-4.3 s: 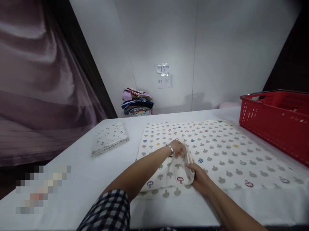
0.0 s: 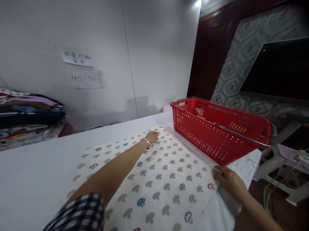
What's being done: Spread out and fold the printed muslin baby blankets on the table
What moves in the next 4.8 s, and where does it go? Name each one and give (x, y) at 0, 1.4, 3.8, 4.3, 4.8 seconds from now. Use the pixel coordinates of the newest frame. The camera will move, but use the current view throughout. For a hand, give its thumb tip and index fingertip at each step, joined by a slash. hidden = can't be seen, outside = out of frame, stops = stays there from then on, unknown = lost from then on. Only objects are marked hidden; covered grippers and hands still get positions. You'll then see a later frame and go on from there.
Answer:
cream mushroom-print muslin blanket: (150, 176) (137, 186) (135, 195) (137, 193) (138, 191)
left hand: (157, 135)/(157, 135) (65, 226)/(68, 223) outside outside outside
right hand: (215, 171)/(212, 170) (180, 143)/(182, 144) (217, 180)/(216, 172) (218, 174)/(219, 174) (218, 177)/(218, 172)

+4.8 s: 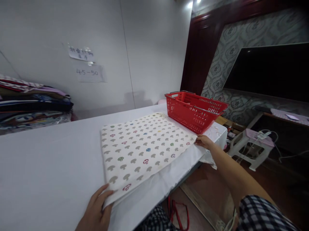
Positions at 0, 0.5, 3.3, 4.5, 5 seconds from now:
cream mushroom-print muslin blanket: (145, 143) (145, 143) (60, 77) (96, 156) (96, 156)
right hand: (194, 139)/(195, 137) (195, 139)/(194, 137) (155, 60)/(151, 55) (156, 150)/(156, 147) (134, 162)/(130, 162)

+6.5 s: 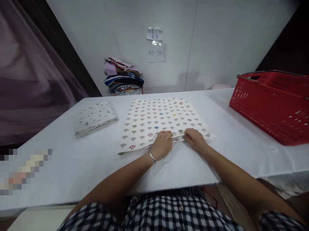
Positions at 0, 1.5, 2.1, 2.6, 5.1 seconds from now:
left hand: (170, 142)/(172, 144) (174, 140)/(177, 139) (178, 150)/(180, 143) (181, 139)/(182, 140) (177, 101)/(174, 100)
right hand: (186, 135)/(184, 135) (191, 143)/(189, 144) (192, 143)/(189, 144) (193, 140)/(193, 140) unknown

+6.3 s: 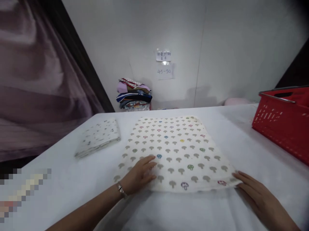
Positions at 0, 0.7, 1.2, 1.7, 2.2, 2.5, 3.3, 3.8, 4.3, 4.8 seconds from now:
cream mushroom-print muslin blanket: (170, 148) (166, 154) (165, 151) (166, 152) (166, 152) (168, 150) (166, 152) (166, 154) (168, 157) (167, 158)
left hand: (153, 176)/(157, 163) (139, 187)/(142, 184) (140, 177)/(146, 173) (139, 183)/(147, 178) (151, 187)/(157, 184) (156, 177)/(158, 178) (151, 190)/(157, 185) (149, 192)/(154, 191) (147, 191)/(153, 187) (117, 190)/(122, 190)
right hand: (241, 193)/(234, 182) (218, 200)/(210, 189) (204, 176)/(199, 172) (202, 186)/(196, 183) (198, 190)/(191, 185) (195, 183)/(189, 180) (197, 193)/(188, 187) (198, 194)/(191, 189) (174, 194)/(169, 190) (169, 196)/(169, 197)

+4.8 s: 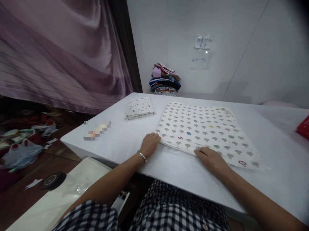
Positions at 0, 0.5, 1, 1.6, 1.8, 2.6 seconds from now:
cream mushroom-print muslin blanket: (200, 128) (199, 129) (196, 125) (192, 122) stops
left hand: (158, 141)/(160, 143) (168, 148)/(174, 147) (193, 150)/(193, 152) stops
right hand: (199, 153)/(197, 155) (198, 151)/(196, 155) (202, 153)/(200, 153) (271, 163)/(265, 162) (261, 160)/(263, 163) (259, 160)/(263, 162)

